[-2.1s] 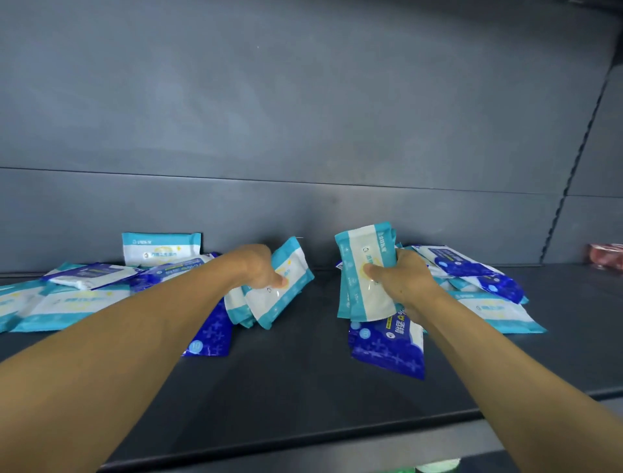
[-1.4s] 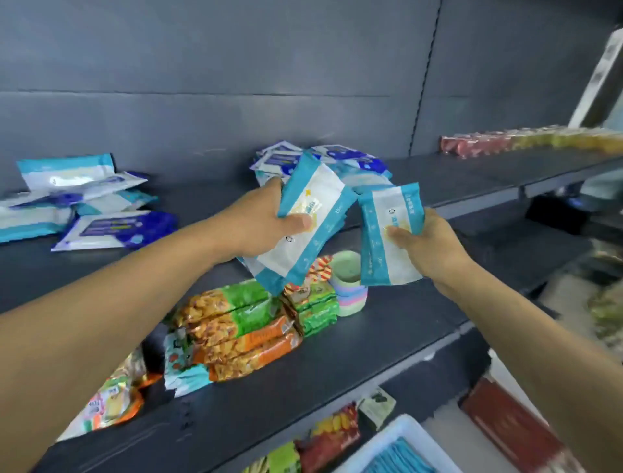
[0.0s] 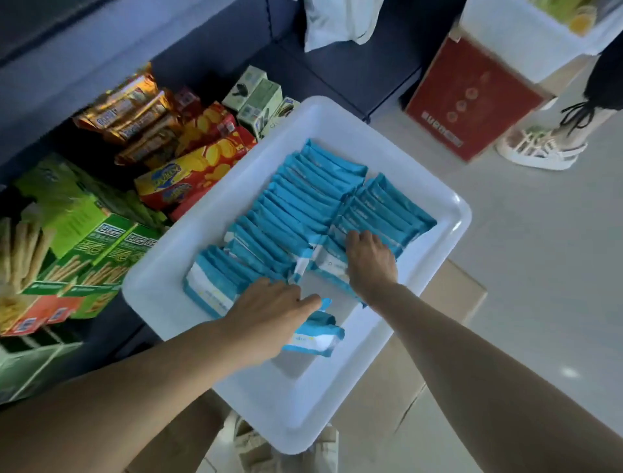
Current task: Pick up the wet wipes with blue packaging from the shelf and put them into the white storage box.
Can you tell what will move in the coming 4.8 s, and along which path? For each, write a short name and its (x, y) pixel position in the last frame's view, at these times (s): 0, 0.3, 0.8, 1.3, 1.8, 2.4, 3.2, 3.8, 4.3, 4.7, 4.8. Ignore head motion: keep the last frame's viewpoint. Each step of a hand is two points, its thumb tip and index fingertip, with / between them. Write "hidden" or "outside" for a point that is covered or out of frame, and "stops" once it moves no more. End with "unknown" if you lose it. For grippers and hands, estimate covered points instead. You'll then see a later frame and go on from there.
bunch of teal wet wipe packs: (310, 330) (339, 312) (349, 292) (324, 313) hidden hidden hidden hidden hidden hidden hidden
bunch of teal wet wipe packs: (338, 263) (356, 265) (365, 265) (365, 265) hidden hidden hidden hidden hidden hidden hidden
left hand: (286, 319)/(318, 290) (316, 289)/(346, 285) (328, 279)/(364, 271) (276, 182)/(276, 139) unknown
right hand: (356, 268)/(353, 239) (364, 255)/(366, 228) (398, 242)/(390, 217) (357, 156)/(362, 101) unknown

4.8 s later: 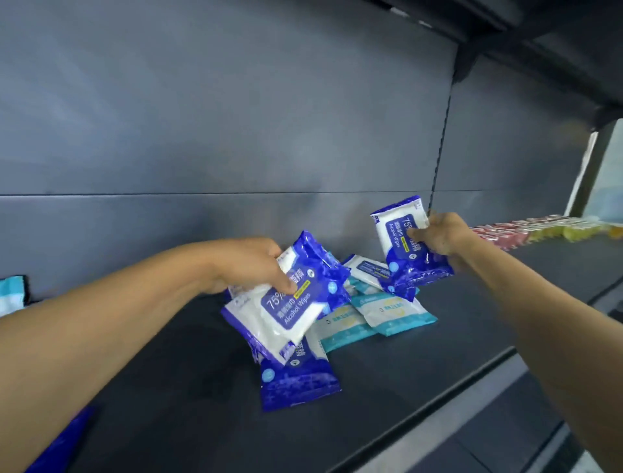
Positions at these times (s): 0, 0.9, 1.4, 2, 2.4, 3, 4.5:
bunch of dark blue alcohol wipe packs: (288, 296) (284, 347) outside hidden hidden hidden hidden
bunch of dark blue alcohol wipe packs: (411, 244) (375, 277) (285, 352) hidden hidden hidden hidden
left hand: (293, 292)/(293, 291) (297, 335)/(281, 318) (24, 465)/outside unknown
right hand: (405, 230)/(413, 235) (363, 265)/(375, 251) (283, 295)/(314, 290) unknown

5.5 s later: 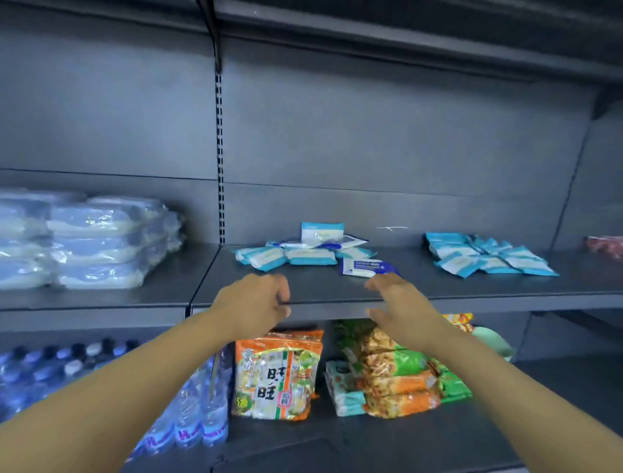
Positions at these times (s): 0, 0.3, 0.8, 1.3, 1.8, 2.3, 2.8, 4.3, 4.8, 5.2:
dark blue alcohol wipe pack: (292, 244) (292, 244) (292, 244) (306, 251) (294, 249) (273, 213) (324, 243) outside outside outside
bunch of dark blue alcohol wipe packs: (368, 267) (368, 267) (373, 267) (352, 236) (353, 239) (360, 224) (400, 251) outside outside outside
left hand: (289, 307)/(287, 300) (310, 274)/(307, 268) (299, 240)/(306, 236) (300, 244)/(313, 240) (295, 242)/(296, 237) (268, 201)/(267, 195) (320, 233)/(320, 235) outside outside outside
right hand: (366, 307)/(363, 283) (386, 267)/(386, 261) (365, 279)/(366, 268) (345, 234)/(347, 234) (345, 240)/(346, 236) (357, 219)/(363, 217) (395, 241)/(404, 235) outside outside outside

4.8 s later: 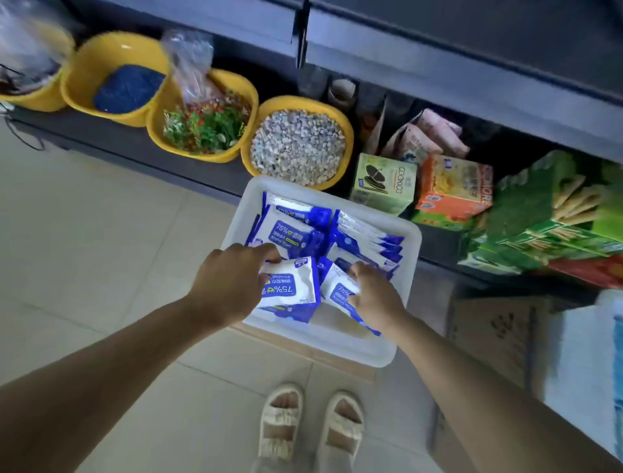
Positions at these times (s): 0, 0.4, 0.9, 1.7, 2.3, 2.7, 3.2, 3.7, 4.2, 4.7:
dark blue alcohol wipe pack: (280, 284) (329, 309) (352, 321) (454, 466) hidden hidden hidden hidden hidden hidden
left hand: (267, 264)/(279, 249) (318, 288)/(331, 280) (339, 308)/(358, 299) outside unknown
right hand: (352, 292)/(354, 275) (384, 273)/(384, 250) (408, 283)/(407, 258) outside unknown

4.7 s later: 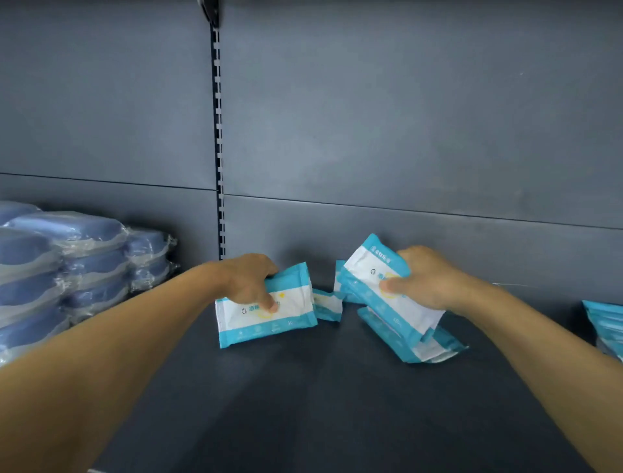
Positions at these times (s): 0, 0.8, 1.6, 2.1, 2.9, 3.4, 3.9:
bunch of teal wet wipe packs: (266, 305) (306, 313) (321, 393) outside hidden hidden outside
bunch of teal wet wipe packs: (391, 291) (412, 325) (460, 403) outside hidden hidden outside
left hand: (276, 307)/(272, 297) (318, 312)/(313, 302) (343, 371)/(335, 312) (378, 440)/(365, 340) unknown
right hand: (376, 286)/(389, 283) (393, 310)/(401, 318) (426, 380)/(433, 322) (511, 449)/(550, 396) unknown

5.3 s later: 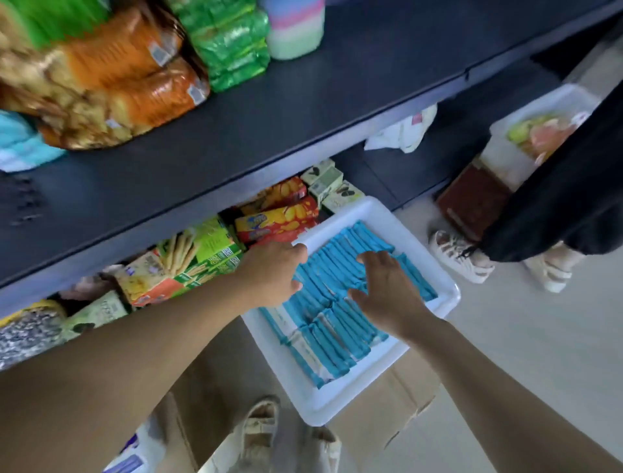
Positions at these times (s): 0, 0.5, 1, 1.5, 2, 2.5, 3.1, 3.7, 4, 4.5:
left hand: (302, 278)/(306, 252) outside unknown
right hand: (347, 282)/(358, 250) outside unknown

